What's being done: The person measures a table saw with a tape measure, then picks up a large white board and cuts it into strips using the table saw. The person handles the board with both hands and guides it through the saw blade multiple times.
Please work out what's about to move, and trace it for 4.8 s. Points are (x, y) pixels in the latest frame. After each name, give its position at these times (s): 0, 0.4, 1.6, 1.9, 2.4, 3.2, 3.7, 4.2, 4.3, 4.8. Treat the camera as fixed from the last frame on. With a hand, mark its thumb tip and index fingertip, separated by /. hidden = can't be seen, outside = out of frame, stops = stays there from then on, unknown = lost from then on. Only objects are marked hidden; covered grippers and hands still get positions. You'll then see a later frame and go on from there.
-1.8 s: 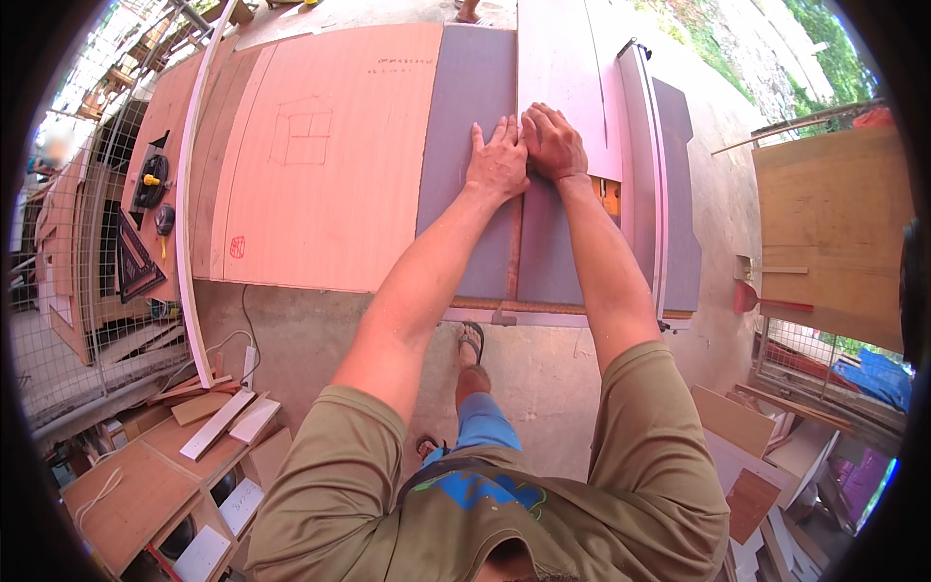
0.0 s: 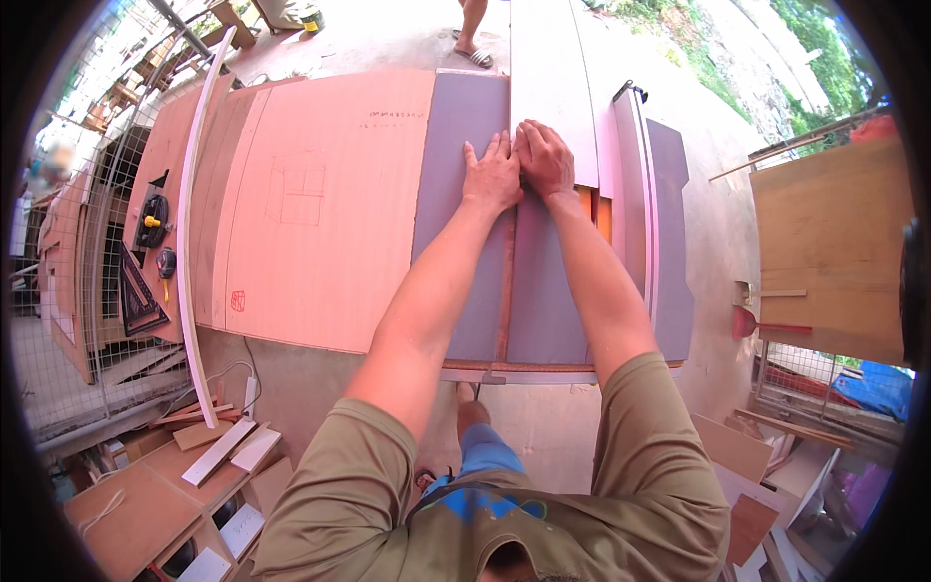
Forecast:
large white L-shaped board: (550, 80) (550, 61) (496, 27) (482, 54) (462, 203) (495, 401) (512, 465) (533, 459) (532, 458) (539, 449)
left hand: (513, 180)/(513, 140) (513, 152)/(515, 113) (436, 148)/(434, 130) (434, 196)/(418, 171) (428, 428)/(408, 396) (395, 445)/(376, 418) (442, 427)/(418, 390) (474, 422)/(453, 382) (475, 421)/(454, 381) (477, 406)/(458, 366)
right hand: (520, 136)/(522, 126) (540, 281)/(543, 263) (484, 131)/(524, 120) (467, 181)/(503, 158) (456, 404)/(492, 382) (525, 556)/(522, 550) outside outside stops

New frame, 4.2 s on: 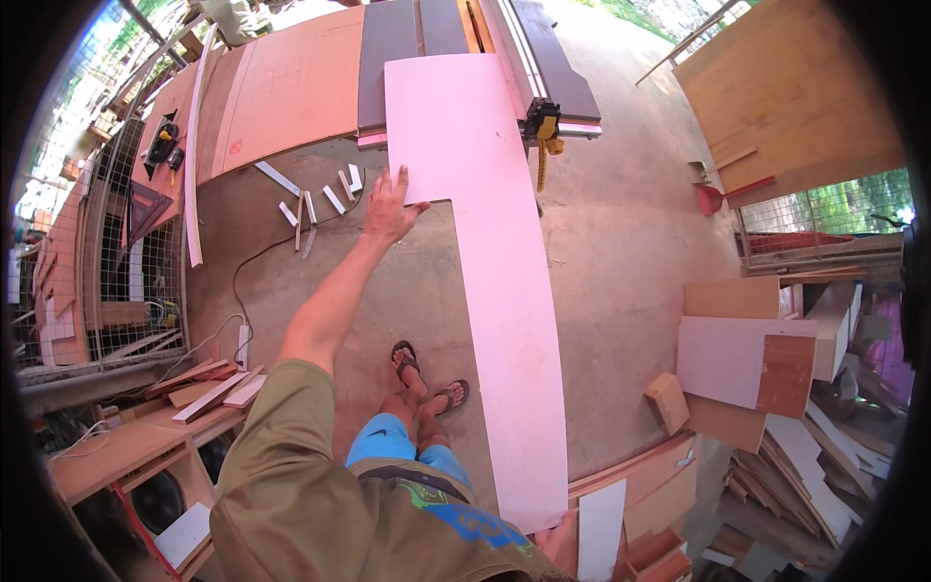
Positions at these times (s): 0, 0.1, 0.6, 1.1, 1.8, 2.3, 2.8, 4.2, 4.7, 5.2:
large white L-shaped board: (499, 247) (498, 248) (500, 229) (497, 209) (491, 176) (491, 161) (488, 154) (481, 116) (478, 110) (478, 106)
left hand: (428, 205)/(401, 165) (428, 203)/(402, 164) (427, 187)/(403, 150) (427, 174)/(403, 139) (426, 154)/(403, 121) (426, 138)/(402, 107) (424, 123)/(401, 93) (418, 89)/(397, 66) (416, 80)/(397, 57) (416, 71)/(396, 49)
right hand: (574, 512)/(553, 499) (573, 515)/(553, 499) (577, 502)/(557, 488) (581, 489)/(560, 479) (579, 443)/(556, 438) (582, 431)/(559, 427) (583, 450)/(559, 444) (580, 421)/(556, 414) (579, 407)/(558, 400) (579, 397)/(557, 391)

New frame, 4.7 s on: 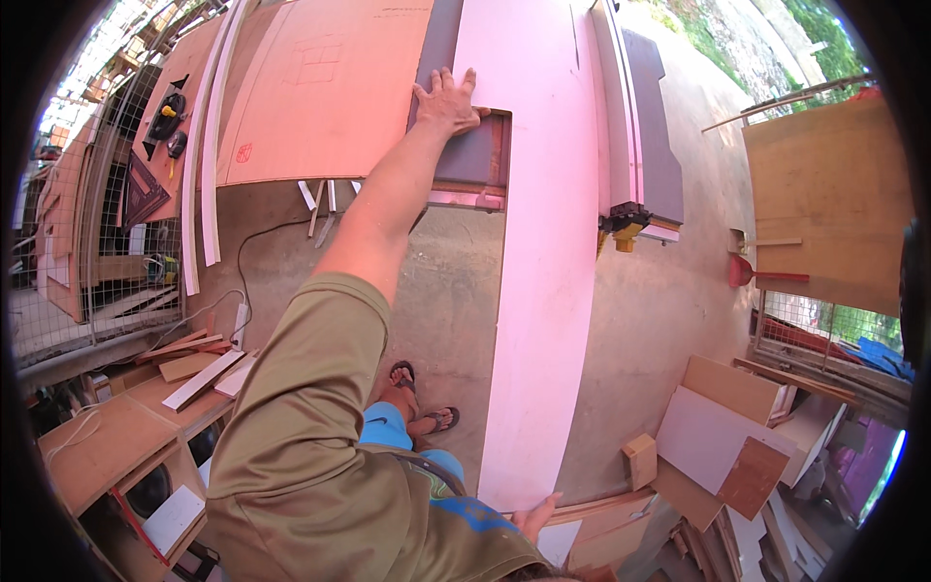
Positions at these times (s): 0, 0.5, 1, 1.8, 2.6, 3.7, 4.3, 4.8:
large white L-shaped board: (554, 175) (555, 164) (554, 143) (552, 124) (553, 98) (550, 73) (549, 68) (548, 56)
left hand: (486, 108)/(467, 68) (488, 94)/(469, 56) (489, 78)/(471, 42) (492, 64)/(474, 32) (493, 47)/(477, 18) (496, 29)/(481, 3) (495, 22)/outside (495, 15)/outside
right hand: (561, 491)/(544, 475) (563, 483)/(546, 468) (567, 472)/(548, 458) (573, 456)/(554, 442) (580, 437)/(557, 425) (584, 415)/(562, 403) (588, 400)/(565, 389) (591, 387)/(567, 375)

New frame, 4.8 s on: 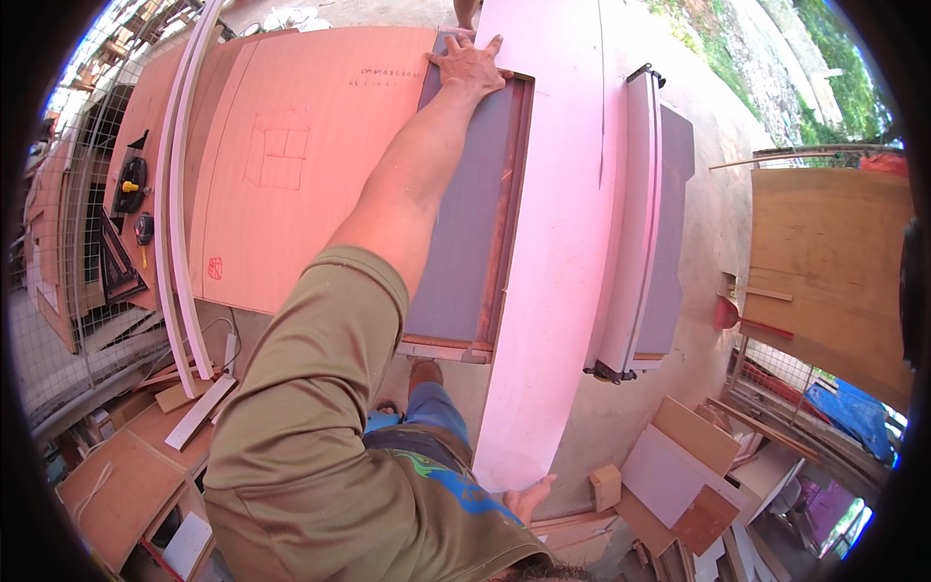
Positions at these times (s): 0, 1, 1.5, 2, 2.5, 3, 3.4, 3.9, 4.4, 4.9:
large white L-shaped board: (567, 172) (570, 136) (570, 136) (569, 138) (570, 213) (564, 166) (572, 169) (561, 242) stops
left hand: (508, 73)/(496, 36) (511, 49)/(467, 9) (511, 39)/outside (509, 70)/(461, 23) (510, 409)/(516, 364) (515, 391)/(517, 356) (521, 372)/(524, 345) (227, 459)/(225, 445) unknown
right hand: (554, 473)/(535, 456) (561, 453)/(544, 434) (563, 442)/(546, 424) (566, 421)/(551, 401) (547, 371)/(547, 357) (496, 383)/(508, 368) (508, 387)/(523, 375) (496, 406)/(513, 394) (371, 462)/(387, 456) (442, 462)/(452, 463)

